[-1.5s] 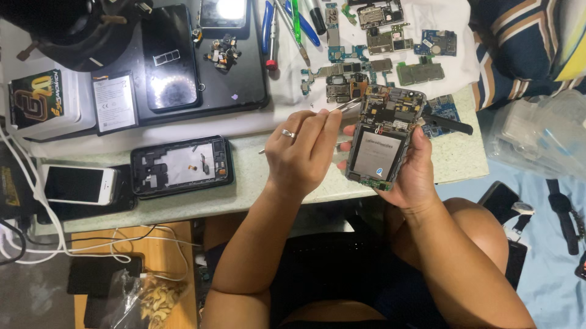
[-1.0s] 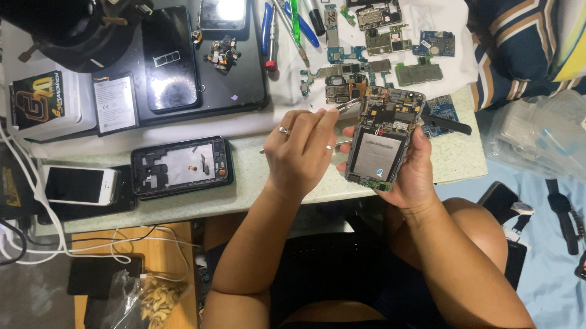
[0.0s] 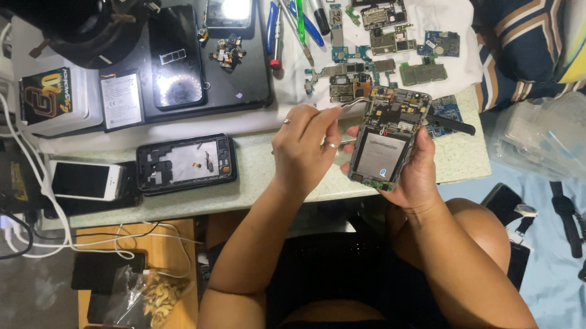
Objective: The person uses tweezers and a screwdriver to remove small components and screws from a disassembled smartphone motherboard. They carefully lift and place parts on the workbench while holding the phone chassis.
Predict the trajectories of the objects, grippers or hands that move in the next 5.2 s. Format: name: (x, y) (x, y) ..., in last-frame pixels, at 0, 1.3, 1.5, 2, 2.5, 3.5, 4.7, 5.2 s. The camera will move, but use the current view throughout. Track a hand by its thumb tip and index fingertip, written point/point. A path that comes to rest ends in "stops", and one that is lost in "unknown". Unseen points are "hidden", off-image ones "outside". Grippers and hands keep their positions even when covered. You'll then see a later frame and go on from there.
opened smartphone chassis with motherboard: (390, 137) (388, 138) (389, 139) (390, 139) (391, 141) (379, 144) stops
curved metal tweezers: (339, 110) (340, 110) (336, 114) (340, 111) (335, 118) (328, 116) stops
left hand: (331, 123)/(335, 108) (333, 126)/(339, 110) (330, 123)/(336, 108) (331, 122)/(338, 112) (331, 126)/(334, 113) (316, 125)/(322, 116) (331, 126)/(334, 115) (336, 128)/(339, 118)
right hand: (431, 126)/(366, 116) (426, 128)/(368, 117) (432, 123)/(368, 118) (432, 126)/(369, 119) (434, 123)/(365, 125) (411, 125)/(358, 128) (411, 123)/(356, 125) (415, 118)/(356, 128)

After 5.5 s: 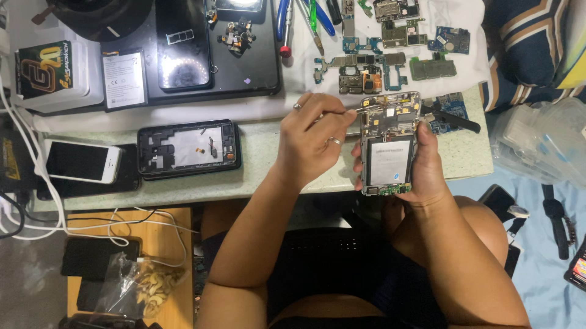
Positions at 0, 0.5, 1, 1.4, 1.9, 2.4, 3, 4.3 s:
curved metal tweezers: (342, 113) (347, 109) (348, 108) (347, 110) (356, 111) (347, 107) (350, 110) (339, 98)
left hand: (342, 122)/(348, 116) (346, 117)/(351, 107) (345, 116)/(352, 106) (349, 122)/(355, 108) (349, 118)/(354, 110) (344, 117)/(351, 108) (344, 118)/(352, 108) (337, 106)/(334, 99)

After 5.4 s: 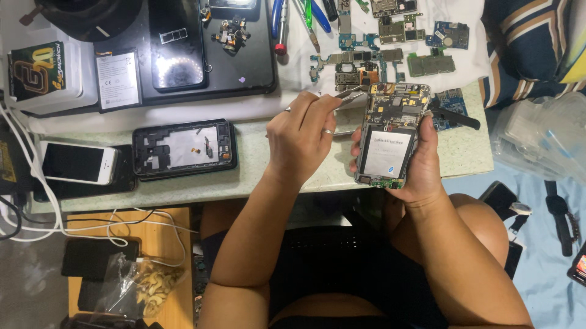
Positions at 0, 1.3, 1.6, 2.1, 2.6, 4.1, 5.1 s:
opened smartphone chassis with motherboard: (392, 134) (391, 141) (390, 140) (385, 135) (386, 139) (381, 121) (387, 119)
curved metal tweezers: (339, 101) (331, 115) (330, 114) (339, 103) (339, 105) (340, 107) (340, 110)
left hand: (329, 111)/(334, 101) (341, 119)/(335, 111) (340, 116)/(336, 110) (334, 106)/(338, 101) (333, 111)/(338, 104) (341, 113)/(339, 111) (341, 115)/(339, 111)
right hand: (436, 115)/(369, 116) (434, 117)/(363, 131) (435, 114)/(363, 126) (430, 113)/(362, 119) (427, 110)/(362, 118) (384, 114)/(415, 101) (354, 124)/(420, 101)

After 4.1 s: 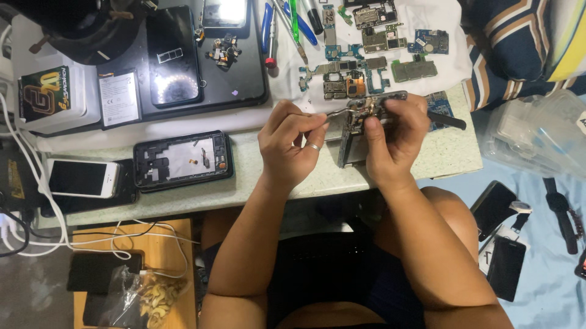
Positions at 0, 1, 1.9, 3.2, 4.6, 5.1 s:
opened smartphone chassis with motherboard: (364, 126) (370, 124) (367, 120) (375, 113) (371, 113) (367, 116)
curved metal tweezers: (323, 115) (324, 118) (315, 107) (328, 77) (334, 70) (345, 89)
left hand: (325, 120)/(322, 118) (325, 123)/(322, 119) (306, 117)/(307, 111) (353, 89)/(358, 84) (348, 81)/(351, 74) (351, 93)/(350, 92)
right hand: (368, 120)/(394, 106) (340, 130)/(398, 106) (336, 123)/(396, 94) (347, 116)/(413, 89) (350, 111)/(405, 86) (381, 99)/(391, 90)

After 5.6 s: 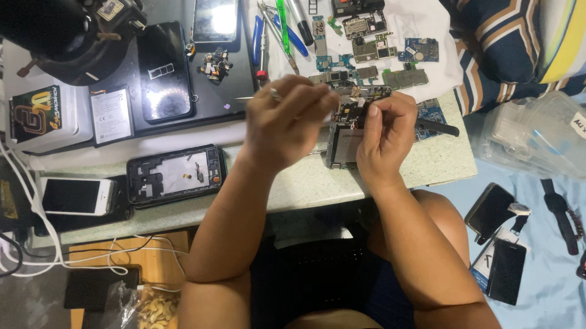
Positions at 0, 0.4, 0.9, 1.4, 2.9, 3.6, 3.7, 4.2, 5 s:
curved metal tweezers: (316, 93) (316, 102) (319, 103) (339, 96) (317, 94) (318, 93) (318, 92) (334, 97) (362, 100)
left hand: (336, 95)/(336, 95) (350, 108)/(349, 97) (352, 104)/(350, 97) (344, 96)/(351, 95) (331, 97)/(336, 95) (331, 94)/(334, 95) (330, 95)/(334, 95) (350, 111)/(353, 101) (354, 109)/(361, 104)
right hand: (375, 108)/(378, 105) (376, 114)/(410, 96) (368, 113)/(394, 93) (352, 116)/(394, 99) (381, 102)/(390, 76) (387, 106)/(392, 78) (388, 110)/(393, 78) (390, 110)/(394, 76) (388, 109)/(403, 72)

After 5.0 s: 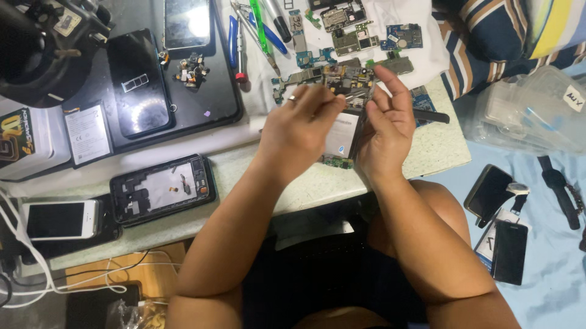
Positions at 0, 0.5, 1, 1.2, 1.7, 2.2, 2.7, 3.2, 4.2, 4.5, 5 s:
opened smartphone chassis with motherboard: (344, 119) (341, 118) (341, 118) (341, 118) (340, 122) (339, 123) (337, 124) (333, 125) (332, 127) (332, 126) (336, 116)
curved metal tweezers: (340, 99) (330, 107) (333, 103) (334, 101) (313, 93) (311, 86) (313, 96) (321, 97) (308, 96) (322, 99) (304, 90)
left hand: (333, 109)/(339, 103) (329, 115)/(335, 100) (334, 114)/(336, 97) (332, 110)/(336, 94) (314, 95)/(316, 84) (313, 95)/(311, 76) (319, 100)/(312, 87) (315, 101)/(322, 97) (308, 98)/(318, 94) (301, 110)/(319, 100) (301, 93)/(307, 78)
right hand: (368, 105)/(381, 66) (366, 103)/(378, 67) (367, 102)/(377, 67) (364, 104)/(375, 66) (366, 96)/(376, 85) (370, 94)/(375, 87) (369, 95)/(373, 88) (356, 109)/(372, 80) (351, 108)/(373, 74) (350, 108)/(370, 78) (361, 103)/(377, 71)

